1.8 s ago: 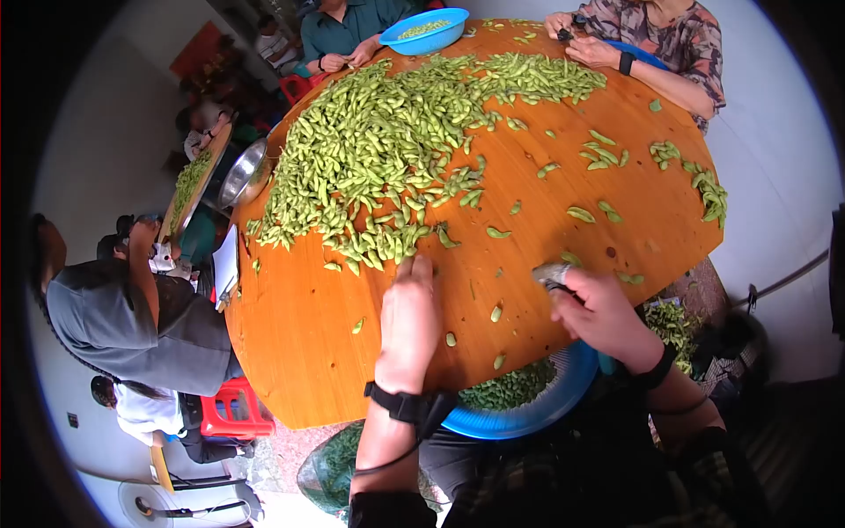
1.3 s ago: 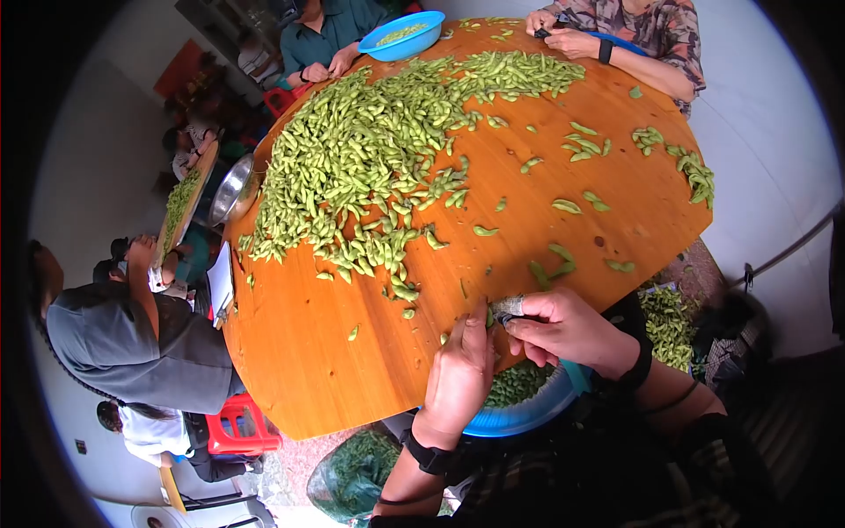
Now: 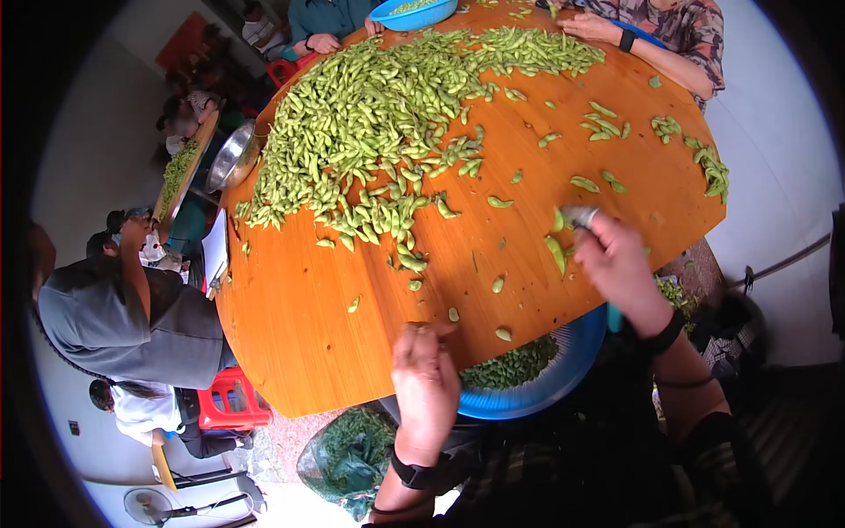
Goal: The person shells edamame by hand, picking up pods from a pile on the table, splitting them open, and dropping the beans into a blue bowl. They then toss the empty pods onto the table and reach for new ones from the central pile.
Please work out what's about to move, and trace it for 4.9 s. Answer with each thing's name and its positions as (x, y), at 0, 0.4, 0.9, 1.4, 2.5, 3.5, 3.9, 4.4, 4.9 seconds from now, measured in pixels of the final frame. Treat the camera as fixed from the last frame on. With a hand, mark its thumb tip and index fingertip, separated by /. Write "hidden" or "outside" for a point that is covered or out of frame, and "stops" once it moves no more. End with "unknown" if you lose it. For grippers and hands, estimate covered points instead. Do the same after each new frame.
small teal-handled knife: (597, 267) (610, 262) (614, 262) (617, 267) (588, 287) (571, 324) (567, 320) (551, 326) (567, 304)
handful of edamame pods: hidden (410, 257) (410, 257) (406, 254) (444, 265) stops
green edamame pod: hidden hidden hidden hidden (515, 260) (521, 295) (513, 292) (502, 288) (522, 261)
left hand: (429, 348)/(446, 331) (485, 328)/(477, 324) (523, 345)/(519, 336) (402, 270)/(401, 255) (516, 275)/(509, 265) (515, 303)/(520, 285) (495, 292)/(505, 281) (487, 295)/(497, 281) (507, 294)/(500, 285)
right hand: (576, 236)/(564, 222) (591, 222)/(578, 214) (595, 227)/(581, 215) (598, 225)/(585, 218) (568, 269)/(548, 261) (542, 301)/(539, 310) (534, 298)/(535, 309) (527, 299)/(515, 293) (541, 269)/(527, 260)

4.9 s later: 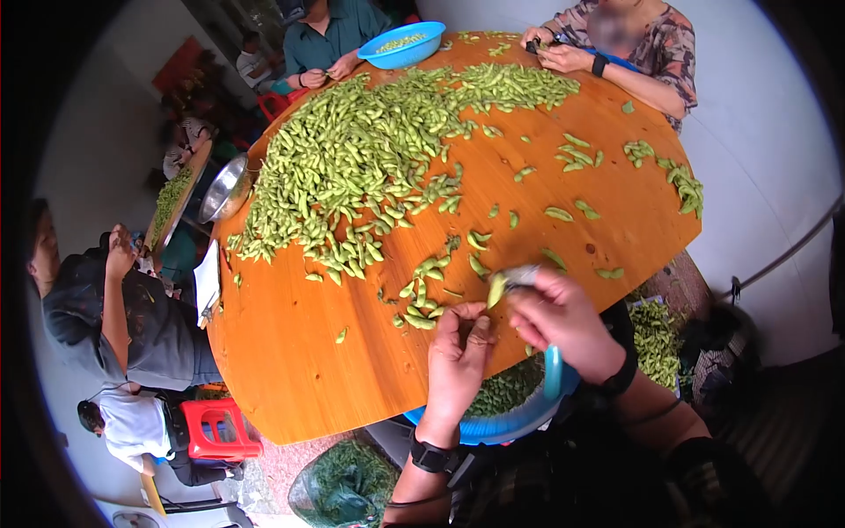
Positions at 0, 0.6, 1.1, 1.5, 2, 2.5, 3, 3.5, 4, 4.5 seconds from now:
small teal-handled knife: (541, 327) (595, 304) (538, 354) (541, 363) (546, 361) (535, 346) (548, 337) (551, 347) (548, 350) (529, 343)
left hand: (485, 321)/(478, 313) (443, 289)/(431, 285) (483, 334)/(482, 307) (488, 343)/(486, 326) (480, 337)/(486, 323) (477, 326)/(472, 304) (483, 327)/(484, 311) (490, 326)/(479, 306) (482, 333)/(483, 317) (492, 339)/(482, 305)
right hand: (515, 296)/(501, 289) (578, 274)/(558, 261) (504, 335)/(508, 346) (510, 344)/(515, 355) (511, 336)/(501, 342) (503, 317)/(487, 311) (516, 308)/(502, 311) (516, 329)/(515, 340) (515, 335)/(512, 344) (509, 337)/(505, 332)

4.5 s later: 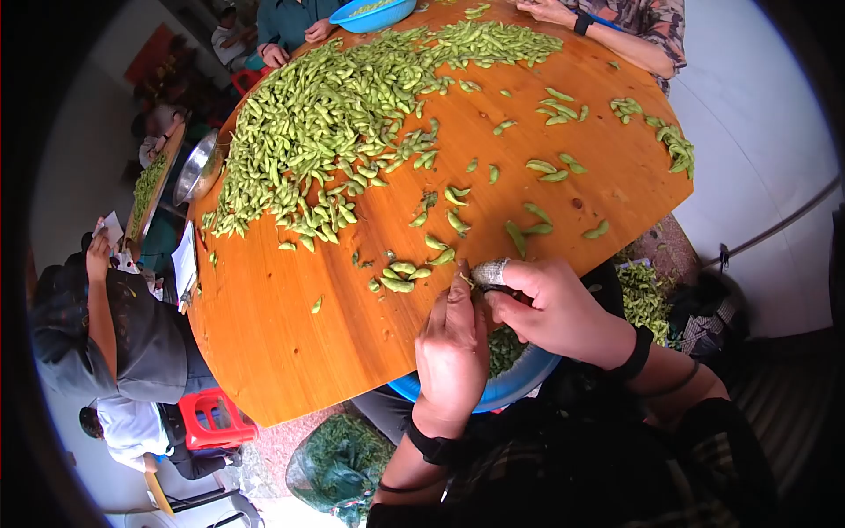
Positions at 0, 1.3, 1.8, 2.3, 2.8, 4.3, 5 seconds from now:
small teal-handled knife: (515, 304) (506, 306) (499, 306) (505, 286) (511, 287) (523, 332) (521, 330)
edamame pod cluster on a stem: (469, 281) (444, 286) (439, 281) (448, 264) (457, 278) (468, 290) (466, 291)
left hand: (475, 300)/(462, 262) (445, 290)/(456, 275) (440, 295)/(447, 262) (447, 288)/(444, 253) (447, 291)/(442, 273) (468, 312)/(460, 279) (466, 309)/(464, 291)
right hand: (492, 297)/(488, 292) (478, 300)/(473, 295) (470, 288)/(458, 283) (481, 274)/(466, 258) (487, 283)/(478, 267) (487, 318)/(483, 323) (487, 317)/(480, 324)

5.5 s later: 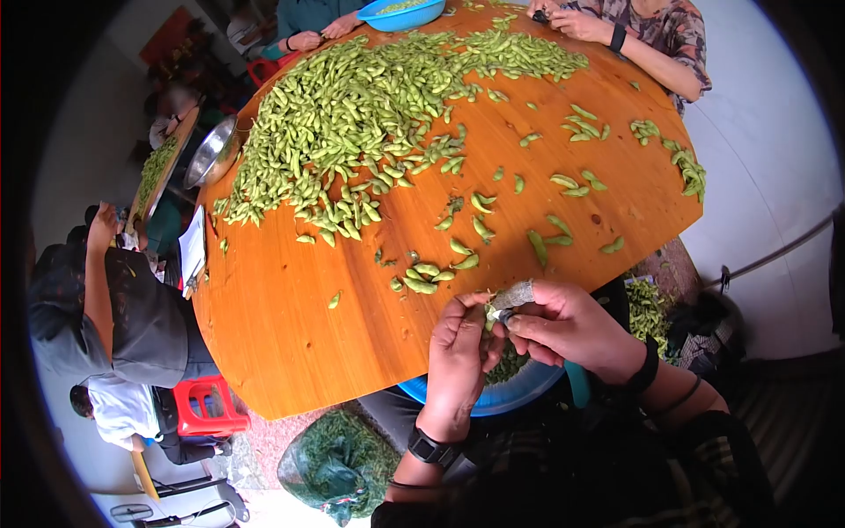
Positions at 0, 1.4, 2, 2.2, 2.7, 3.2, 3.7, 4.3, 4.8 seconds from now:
small teal-handled knife: (544, 338) (546, 327) (697, 338) (655, 333) (560, 330) (556, 333) (548, 320) (536, 323) (536, 316)
edamame pod cluster on a stem: (491, 312) (497, 293) hidden hidden hidden hidden hidden hidden hidden
green edamame pod: hidden hidden (420, 279) (426, 282) (508, 301) (507, 306) (507, 298) (488, 305) (486, 297)
left hand: (475, 306)/(487, 295) (487, 313)/(488, 302) (427, 298)/(428, 282) (432, 292)/(427, 280) (502, 318)/(497, 274) (505, 322)/(505, 283) (500, 305)/(506, 280) (477, 309)/(492, 283) (481, 296)/(488, 278)
right hand: (513, 325)/(504, 325) (521, 313)/(508, 298) (697, 296)/(692, 288) (642, 306)/(629, 293) (531, 320)/(531, 332) (528, 317)/(520, 321) (528, 310)/(516, 300) (516, 316)/(503, 303) (512, 315)/(501, 299)

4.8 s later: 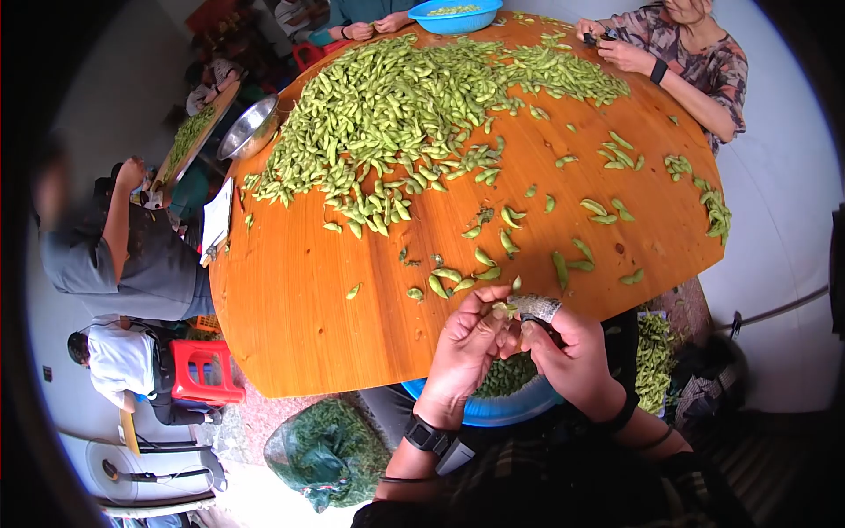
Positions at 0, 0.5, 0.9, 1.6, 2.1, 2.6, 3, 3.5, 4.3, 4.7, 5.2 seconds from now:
small teal-handled knife: (549, 335) (548, 345) (680, 297) (679, 294) (679, 293) (678, 299) (632, 314) (592, 330) (584, 334) (575, 346) (625, 283)
green edamame pod: (504, 310) (508, 312) (659, 251) (659, 260) stops
green edamame pod: hidden hidden hidden (498, 272) (498, 272) (516, 277) (531, 281) (549, 286) (548, 309) (536, 318) (597, 255)
left hand: (499, 308)/(508, 291) (494, 318)/(504, 299) (494, 375)/(503, 368) (559, 360)/(564, 344) (540, 326)/(536, 323) (503, 291)/(501, 273) (497, 274)/(496, 257) (545, 299)/(549, 279) (541, 325)/(546, 300) (535, 319)/(541, 305) (495, 361)/(496, 352)
right hand: (526, 332)/(518, 314) (527, 326)/(517, 307) (672, 257)/(668, 257) (674, 258)/(676, 272) (674, 256)/(675, 272) (673, 282)/(666, 263) (624, 303)/(613, 287) (573, 312)/(560, 311) (569, 326)/(561, 321) (557, 341)/(555, 337) (614, 274)/(611, 258)

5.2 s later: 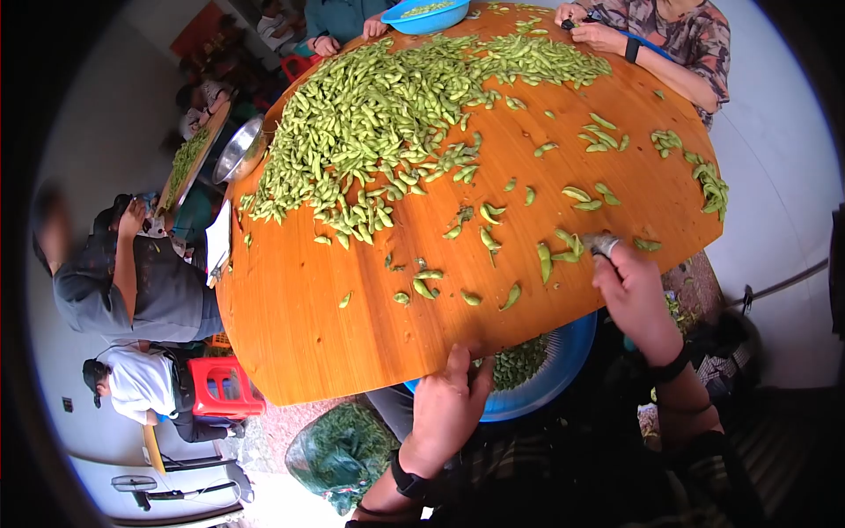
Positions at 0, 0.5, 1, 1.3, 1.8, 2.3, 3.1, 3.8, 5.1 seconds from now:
small teal-handled knife: (610, 272) (567, 330) (551, 343) (549, 347) (545, 345) (563, 316) (591, 301) (550, 323) (548, 300)
green edamame pod: (470, 298) (488, 306) (505, 319) (502, 321) (489, 318) (524, 288) hidden hidden hidden
green edamame pod: (490, 242) (490, 242) (490, 242) (490, 242) (490, 242) (490, 242) (504, 261) (504, 284) (513, 278)
left hand: (480, 360)/(480, 351) (485, 318)/(485, 305) (501, 332)/(501, 308) (497, 331)/(497, 314) (480, 318)/(490, 306) (478, 354)/(480, 339) (500, 268)/(500, 259) (502, 303)/(498, 292) (472, 338)/(482, 324)
right hand: (597, 263)/(594, 247) (548, 320)/(534, 318) (525, 337)/(523, 346) (519, 333)/(518, 341) (510, 329)/(499, 330) (544, 301)/(533, 283) (575, 277)/(561, 261) (522, 304)/(522, 318) (531, 295)/(521, 278)

